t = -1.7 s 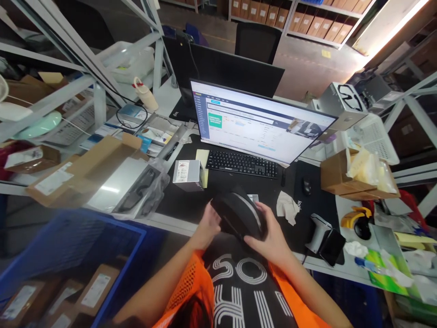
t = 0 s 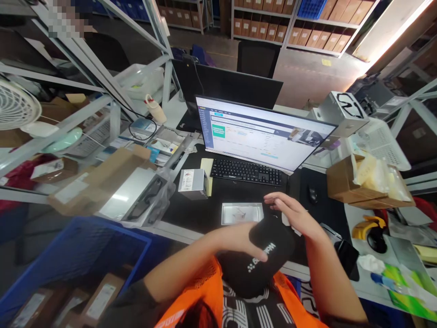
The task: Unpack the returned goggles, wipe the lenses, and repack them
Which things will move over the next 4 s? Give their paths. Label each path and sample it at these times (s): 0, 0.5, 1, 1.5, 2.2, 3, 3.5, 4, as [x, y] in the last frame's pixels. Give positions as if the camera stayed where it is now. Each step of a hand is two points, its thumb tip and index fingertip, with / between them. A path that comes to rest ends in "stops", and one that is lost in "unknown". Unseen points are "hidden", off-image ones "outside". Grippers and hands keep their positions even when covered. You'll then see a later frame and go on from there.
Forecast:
black zippered goggles case: [259, 256] [279, 231] [240, 214] [246, 215] [253, 215] [258, 225] hidden hidden
silver inner box tray: [242, 214] [243, 210] [239, 216] [246, 217] [252, 217] [259, 227] hidden hidden
silver goggles box with sleeve: [194, 183] [194, 183] [194, 183] [194, 183] [192, 198] [220, 212] [243, 211] hidden
left hand: [264, 264]/[271, 240] [234, 212]/[233, 202] [228, 231]/[228, 211] [210, 197]/[193, 185] [173, 204]/[176, 204] [206, 214]/[204, 209] [231, 228]/[219, 201] unknown
right hand: [268, 198]/[262, 205] [299, 225]/[300, 215] [250, 214]/[255, 209] [263, 216]/[263, 222] [264, 230]/[266, 209] [266, 240]/[266, 212] [253, 237]/[261, 205] [313, 232]/[328, 230]

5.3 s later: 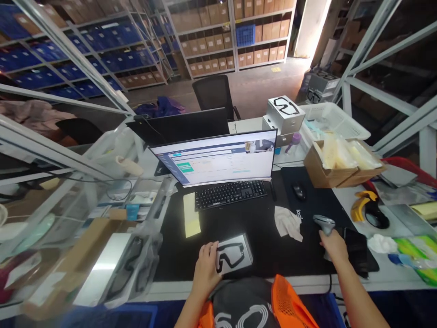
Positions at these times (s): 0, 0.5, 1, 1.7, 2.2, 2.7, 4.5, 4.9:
silver goggles box with sleeve: [232, 254] [233, 247] [233, 246] [234, 246] [234, 246] [234, 246] [247, 244] [249, 252]
left hand: [217, 268]/[218, 242] [219, 264]/[220, 236] [219, 265]/[219, 236] [220, 265]/[220, 236] [220, 265]/[220, 236] [220, 265]/[220, 236] [222, 251]/[211, 233] [187, 223]/[184, 224]

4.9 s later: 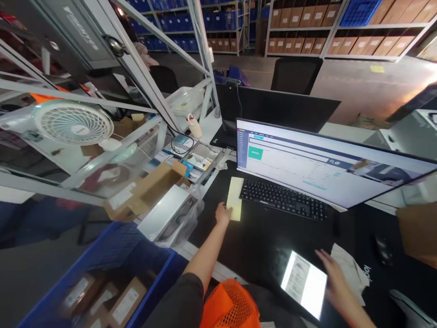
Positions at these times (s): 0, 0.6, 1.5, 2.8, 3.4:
silver goggles box with sleeve: [304, 284] [304, 284] [304, 284] [294, 274] [297, 274]
left hand: [228, 203]/[225, 202] [230, 202]/[230, 203] [229, 202]/[229, 203] [278, 279]/[288, 244] [276, 275]/[287, 244]

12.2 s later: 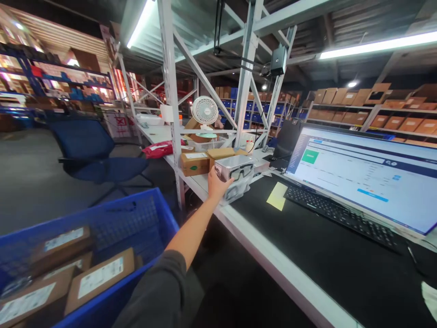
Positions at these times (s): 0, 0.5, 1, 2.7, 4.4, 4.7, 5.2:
silver box with goggles picture: [235, 169] [278, 205] [321, 249] [363, 267] [340, 238] [329, 236] [303, 229]
clear plastic wrap: [235, 169] [278, 205] [321, 249] [364, 271] [339, 251] [331, 262] [360, 285]
left hand: [232, 178]/[215, 164] [275, 222]/[265, 194] [315, 271]/[304, 225] [338, 278]/[364, 269] [332, 263]/[313, 207] [333, 226]/[307, 200] [289, 203]/[293, 205]

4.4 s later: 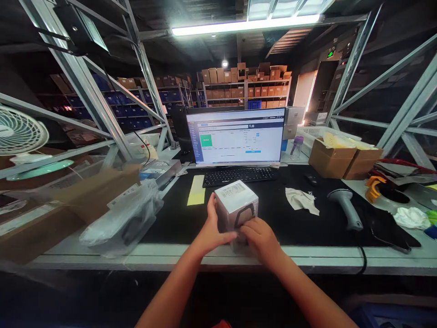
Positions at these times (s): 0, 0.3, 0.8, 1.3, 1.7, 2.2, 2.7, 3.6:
silver box with goggles picture: [237, 208] [232, 210] [218, 214] [220, 214] [227, 221] [233, 219] [226, 210] [223, 216]
clear plastic wrap: [239, 219] [239, 230] [258, 230] [250, 199] [259, 208] [270, 222] [309, 246] [255, 269]
left hand: [237, 233]/[215, 193] [229, 202]/[209, 190] [198, 202]/[203, 199] [200, 201]/[208, 199] [209, 204]/[217, 203] [213, 203]/[222, 204] [205, 205]/[209, 200] [202, 206]/[210, 203]
right hand: [247, 232]/[238, 234] [250, 251]/[236, 250] [308, 240]/[305, 247] [342, 223]/[359, 211] [273, 217]/[265, 212] [275, 220]/[268, 220] [315, 230]/[316, 221] [250, 223]/[257, 237]

